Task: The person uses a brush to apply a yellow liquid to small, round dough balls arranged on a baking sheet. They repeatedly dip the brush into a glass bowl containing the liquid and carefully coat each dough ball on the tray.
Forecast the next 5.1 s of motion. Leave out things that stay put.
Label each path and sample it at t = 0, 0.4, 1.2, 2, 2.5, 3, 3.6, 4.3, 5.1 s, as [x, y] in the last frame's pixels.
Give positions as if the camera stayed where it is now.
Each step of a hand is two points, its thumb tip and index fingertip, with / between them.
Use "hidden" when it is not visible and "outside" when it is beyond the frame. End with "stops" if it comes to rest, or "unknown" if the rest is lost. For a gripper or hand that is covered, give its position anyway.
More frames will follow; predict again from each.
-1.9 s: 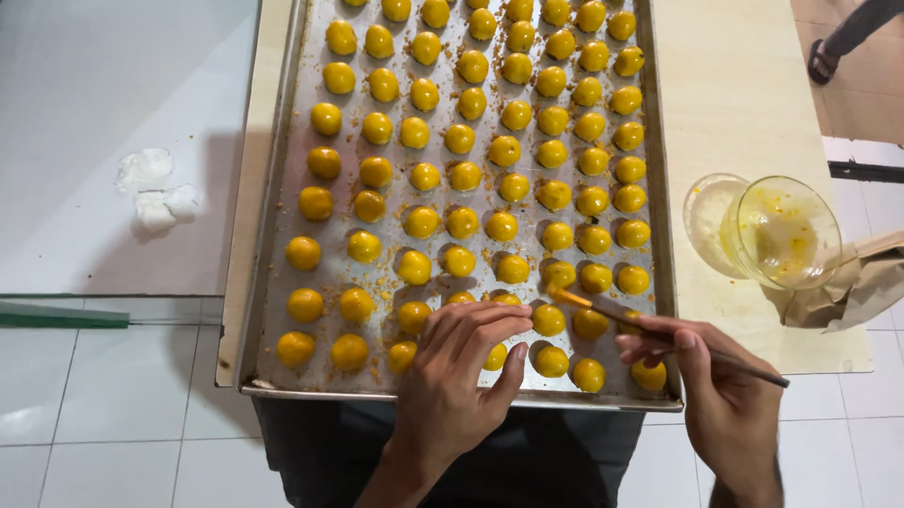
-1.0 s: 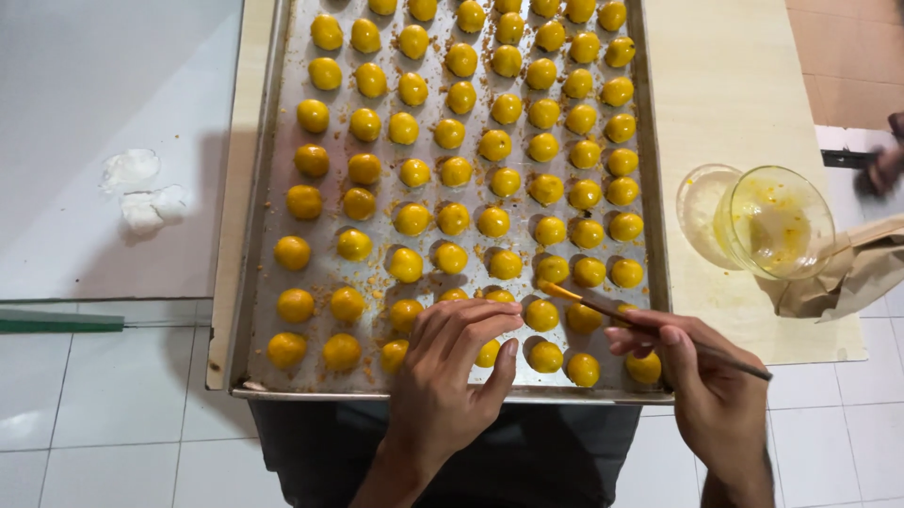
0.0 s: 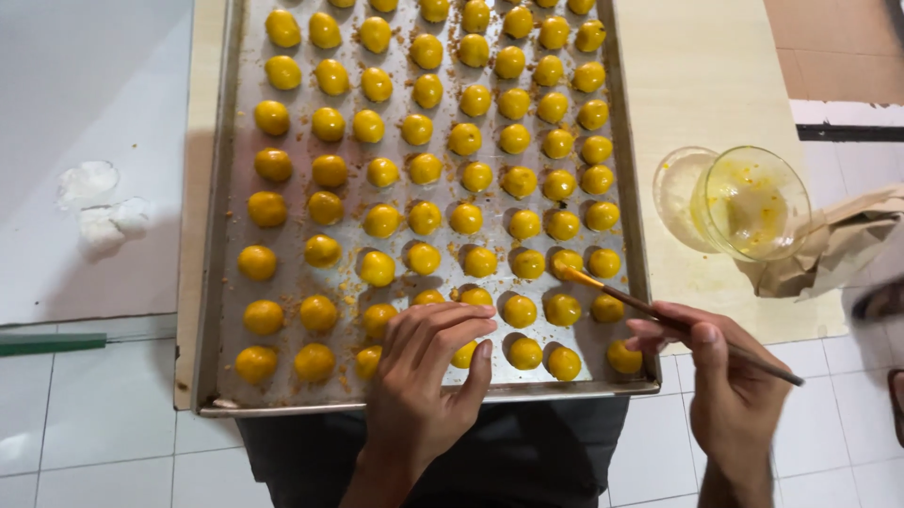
wooden-handled brush: [678, 325] [821, 326] [829, 266] [699, 304] [687, 317] [678, 324] [701, 326] [697, 324] [696, 346]
right hand: [701, 324]/[662, 306] [852, 323]/[813, 311] [823, 263]/[808, 251] [701, 300]/[678, 289] [681, 314]/[659, 304] [672, 318]/[651, 309] [692, 316]/[667, 303] [691, 318]/[662, 296] [683, 337]/[655, 315]

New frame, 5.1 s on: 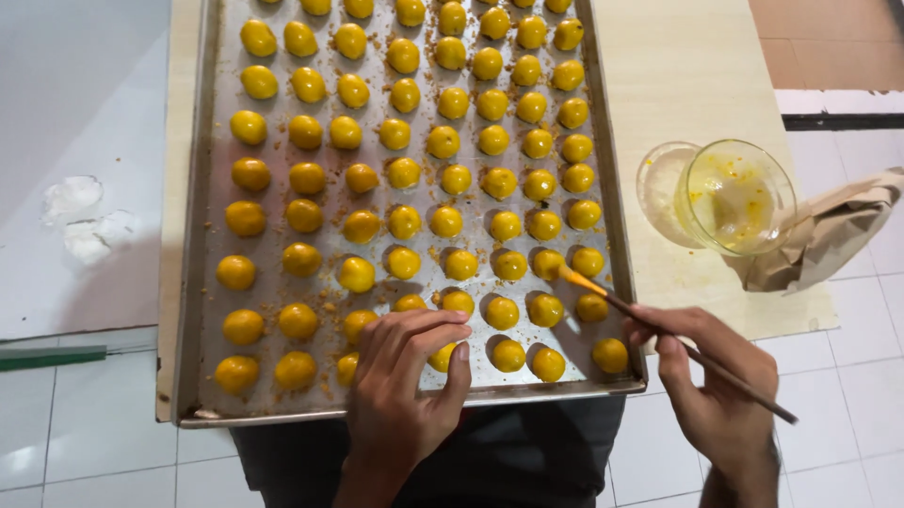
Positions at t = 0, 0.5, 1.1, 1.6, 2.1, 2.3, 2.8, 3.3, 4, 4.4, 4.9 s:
wooden-handled brush: [677, 343] [637, 348] [812, 325] [809, 256] [813, 264] [850, 292] [714, 335] [713, 349] [705, 339] [713, 327] [715, 317]
left hand: [461, 340]/[466, 337] [458, 340]/[463, 338] [459, 343]/[466, 339] [461, 340]/[466, 336] [460, 338]/[464, 336] [461, 337]/[465, 335] [463, 338]/[468, 336] [465, 334]/[469, 327] [453, 323]/[457, 323] [456, 328]/[460, 325] [466, 333]/[471, 330]
right hand: [662, 334]/[635, 313] [615, 341]/[595, 317] [797, 305]/[775, 287] [801, 251]/[778, 232] [803, 259]/[780, 238] [849, 288]/[826, 265] [710, 327]/[688, 302] [698, 338]/[676, 317] [694, 337]/[672, 318] [708, 323]/[684, 304] [716, 308]/[687, 296]

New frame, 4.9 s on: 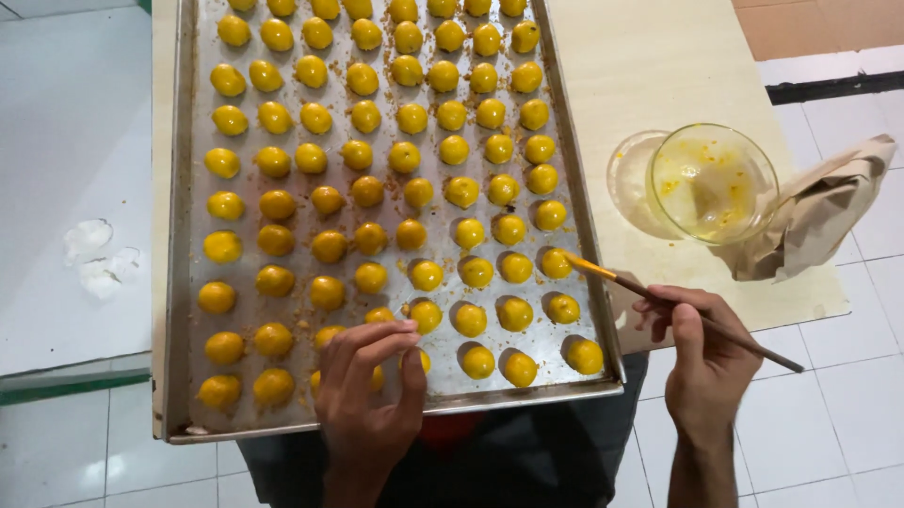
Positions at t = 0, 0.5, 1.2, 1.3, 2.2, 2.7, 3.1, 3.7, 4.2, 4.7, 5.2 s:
wooden-handled brush: [684, 312] [673, 339] [646, 415] [647, 416] [661, 416] [674, 439] [665, 417] [669, 410] [698, 401] [795, 229] [804, 214]
left hand: [412, 343]/[415, 341] [407, 350]/[408, 348] [394, 363]/[401, 358] [393, 362]/[400, 358] [395, 357]/[403, 356] [388, 364]/[398, 360] [387, 366]/[397, 360] [397, 356]/[400, 344] [411, 352]/[414, 348] [413, 347]/[417, 344] [414, 346]/[421, 346]
right hand: [683, 303]/[655, 291] [656, 316]/[629, 296] [615, 384]/[595, 368] [613, 385]/[592, 367] [628, 384]/[608, 363] [647, 404]/[626, 379] [643, 389]/[627, 362] [645, 377]/[628, 357] [681, 362]/[660, 354] [756, 213]/[751, 211] [759, 203]/[754, 198]

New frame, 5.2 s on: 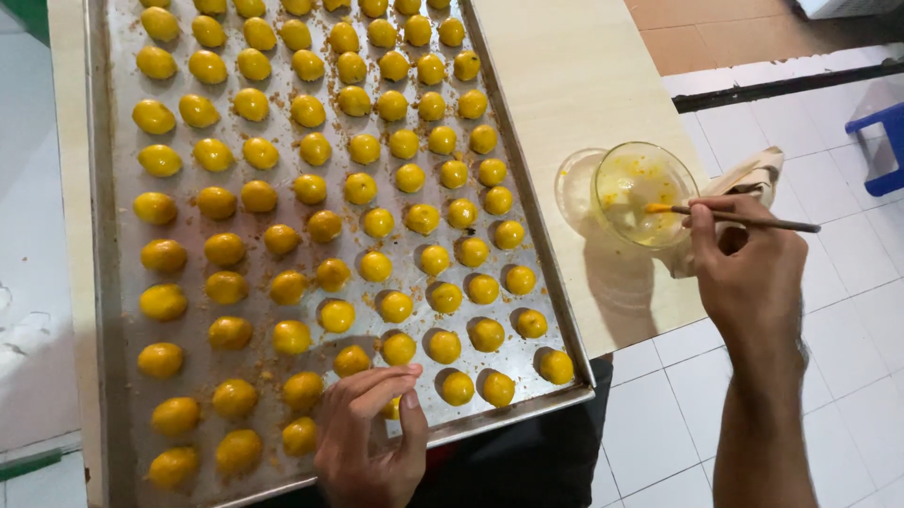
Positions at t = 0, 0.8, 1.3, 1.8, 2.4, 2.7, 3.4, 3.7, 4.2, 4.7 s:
wooden-handled brush: [732, 217] [700, 208] [752, 259] [650, 396] [583, 397] [581, 392] [566, 398] [565, 406] [554, 414] [563, 409]
left hand: [403, 384]/[412, 383] [404, 382]/[412, 384] [377, 399]/[385, 397] [366, 406]/[362, 406] [368, 413]/[369, 407] stops
right hand: [695, 211]/[689, 206] [667, 204]/[658, 198] [740, 249]/[749, 246] [601, 370]/[595, 361] [535, 379]/[527, 373] [535, 376]/[530, 366] [518, 388]/[510, 375] [518, 400]/[509, 384] [507, 406]/[498, 395] [517, 397]/[508, 384]

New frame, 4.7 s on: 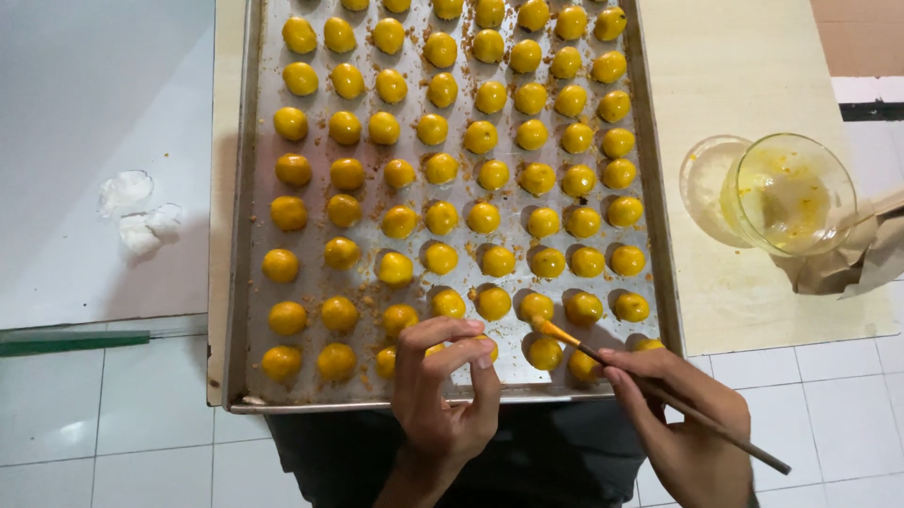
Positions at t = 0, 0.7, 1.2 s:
wooden-handled brush: [661, 395] [678, 394] [743, 392]
left hand: [481, 349]/[485, 347] [470, 350]/[475, 348] [500, 354]/[488, 353]
right hand: [610, 374]/[603, 359] [625, 373]/[621, 354] [709, 362]/[704, 343]

